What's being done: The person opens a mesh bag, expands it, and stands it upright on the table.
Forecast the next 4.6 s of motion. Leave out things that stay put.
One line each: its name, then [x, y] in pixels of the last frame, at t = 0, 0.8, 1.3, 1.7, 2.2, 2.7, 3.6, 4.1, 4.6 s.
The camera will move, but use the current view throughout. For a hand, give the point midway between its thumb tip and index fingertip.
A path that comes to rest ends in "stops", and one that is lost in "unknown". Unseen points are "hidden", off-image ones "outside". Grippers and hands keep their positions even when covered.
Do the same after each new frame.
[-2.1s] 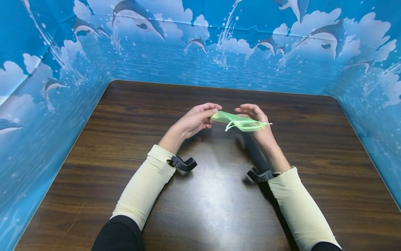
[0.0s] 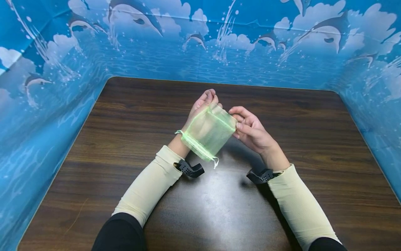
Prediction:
light green mesh drawstring bag: [209, 133] [240, 144] [232, 142] [226, 140] [228, 128] [238, 123] [221, 131] [225, 121] [220, 125]
left hand: [208, 93] [226, 134] [219, 124] [217, 117] [217, 106] [225, 128] [210, 129] [217, 109] [214, 114]
right hand: [229, 117] [239, 114] [230, 119] [232, 127] [236, 110] [240, 108] [229, 124] [232, 118] [229, 117]

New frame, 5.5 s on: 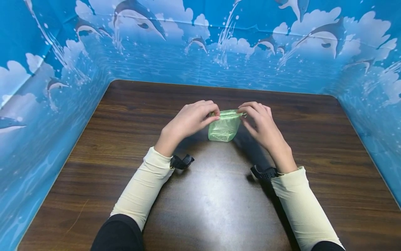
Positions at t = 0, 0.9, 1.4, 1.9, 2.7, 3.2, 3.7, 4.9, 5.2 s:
light green mesh drawstring bag: [224, 126] [222, 124] [222, 124] [222, 124] [213, 138] [211, 133] [215, 115] [242, 95] [241, 93]
left hand: [214, 120] [195, 101] [194, 105] [204, 110] [209, 120] [206, 114] [203, 97] [219, 96] [221, 95]
right hand: [235, 116] [250, 104] [248, 111] [233, 127] [218, 137] [217, 130] [224, 117] [242, 112] [249, 107]

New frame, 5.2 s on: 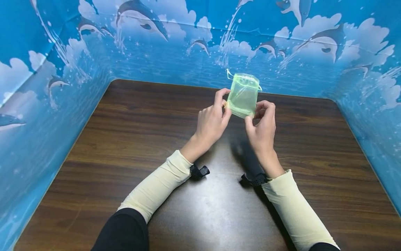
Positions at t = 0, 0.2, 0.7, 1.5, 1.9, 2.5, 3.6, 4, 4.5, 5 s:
light green mesh drawstring bag: [243, 96] [237, 99] [246, 97] [243, 95] [249, 100] [243, 93] [251, 92] [249, 93] [254, 92] [245, 91]
left hand: [223, 98] [227, 99] [222, 102] [233, 111] [230, 111] [229, 114] [230, 107] [228, 109] [227, 101] [224, 102]
right hand: [250, 110] [247, 112] [253, 117] [242, 112] [242, 113] [248, 102] [239, 110] [241, 109] [243, 110] [237, 108]

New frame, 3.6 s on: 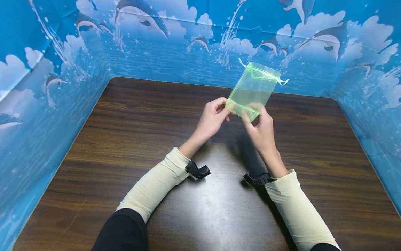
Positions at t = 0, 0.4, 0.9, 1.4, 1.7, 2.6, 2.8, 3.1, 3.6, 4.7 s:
light green mesh drawstring bag: [253, 91] [251, 92] [256, 91] [246, 90] [246, 93] [240, 98] [242, 97] [251, 99] [247, 105] [238, 101]
right hand: [240, 109] [242, 108] [244, 109] [238, 107] [239, 106] [244, 106] [250, 108] [251, 112] [248, 112] [244, 109]

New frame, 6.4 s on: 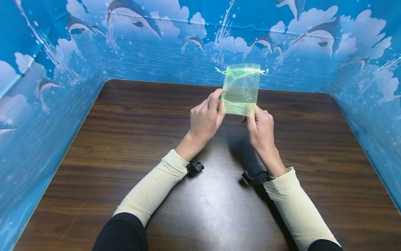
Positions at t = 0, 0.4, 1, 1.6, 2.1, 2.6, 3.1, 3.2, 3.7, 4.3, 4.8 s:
light green mesh drawstring bag: [241, 90] [242, 91] [246, 90] [239, 93] [247, 92] [245, 94] [241, 96] [241, 99] [236, 97] [237, 101] [235, 107]
left hand: [218, 96] [219, 95] [223, 100] [220, 98] [231, 105] [223, 104] [220, 102] [223, 103] [219, 97] [219, 98] [220, 106]
right hand: [241, 113] [243, 111] [249, 107] [238, 109] [235, 111] [235, 112] [240, 112] [242, 111] [236, 113] [235, 110] [243, 103]

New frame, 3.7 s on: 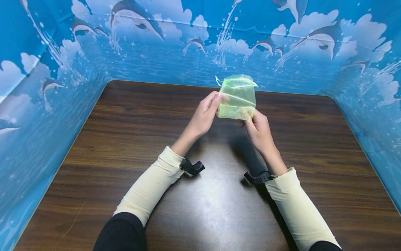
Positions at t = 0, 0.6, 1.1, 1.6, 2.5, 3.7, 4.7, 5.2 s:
light green mesh drawstring bag: [237, 98] [238, 102] [237, 109] [232, 115] [233, 117] [235, 123] [233, 101] [230, 113]
left hand: [221, 98] [221, 99] [222, 107] [220, 106] [221, 108] [230, 120] [211, 91] [218, 102]
right hand: [237, 114] [237, 111] [244, 104] [241, 112] [239, 109] [242, 110] [235, 117] [236, 118]

